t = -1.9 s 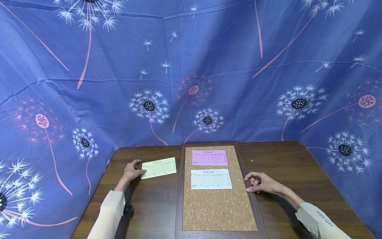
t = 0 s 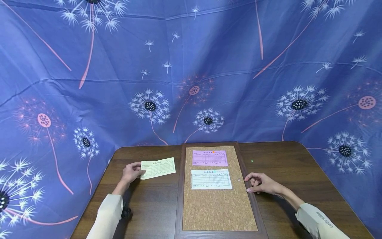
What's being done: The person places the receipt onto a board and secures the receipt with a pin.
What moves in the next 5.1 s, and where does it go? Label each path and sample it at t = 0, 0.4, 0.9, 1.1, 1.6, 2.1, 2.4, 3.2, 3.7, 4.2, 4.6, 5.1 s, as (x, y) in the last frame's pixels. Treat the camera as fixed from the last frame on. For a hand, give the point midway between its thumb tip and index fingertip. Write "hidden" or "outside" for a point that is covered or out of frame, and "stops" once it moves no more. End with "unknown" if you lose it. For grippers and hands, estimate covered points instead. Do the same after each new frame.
pale yellow-green receipt: (158, 168) (156, 168) (155, 164) (155, 164) (168, 162) (186, 168) (190, 171) (199, 177) (207, 189) (211, 200) (213, 203) (214, 205)
left hand: (146, 170) (145, 171) (143, 169) (143, 168) (155, 165) (172, 168) (176, 170) (184, 178) (191, 192) (196, 201) stops
right hand: (252, 188) (252, 188) (252, 187) (250, 183) (231, 175) (212, 168) (211, 168) (222, 173) (230, 185) (233, 198) (234, 202) (234, 203)

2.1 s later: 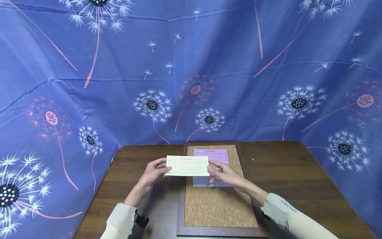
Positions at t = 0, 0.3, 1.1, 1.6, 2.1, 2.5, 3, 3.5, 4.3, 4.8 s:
pale yellow-green receipt: (187, 166) (191, 169) (200, 174) (208, 186) (212, 197) (214, 200) (215, 202) stops
left hand: (174, 166) (177, 168) (186, 175) (193, 189) (197, 198) (199, 197) (199, 196) (200, 202) stops
right hand: (213, 165) (212, 166) (223, 170) (231, 183) (234, 195) (235, 199) (235, 200) (236, 200) (242, 197) (250, 188)

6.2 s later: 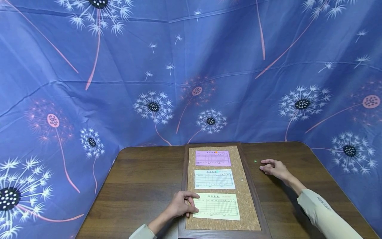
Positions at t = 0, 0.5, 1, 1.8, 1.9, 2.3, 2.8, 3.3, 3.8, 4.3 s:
green pushpin: (255, 161) (255, 161) (254, 161) (255, 161) (255, 161) (255, 164) (256, 170) (257, 174) stops
right hand: (266, 167) (261, 163) (261, 163) (261, 163) (262, 164) (262, 166) (262, 172) (263, 176) stops

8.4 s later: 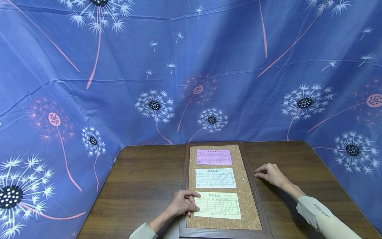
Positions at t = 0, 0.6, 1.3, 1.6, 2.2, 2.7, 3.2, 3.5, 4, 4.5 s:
green pushpin: (255, 174) (256, 174) (256, 175) (257, 175) (256, 174) (250, 174) (244, 178) (240, 183) (234, 189) (230, 192)
right hand: (260, 175) (261, 176) (262, 176) (262, 176) (261, 175) (255, 175) (248, 180) (245, 185) (239, 192) (235, 195)

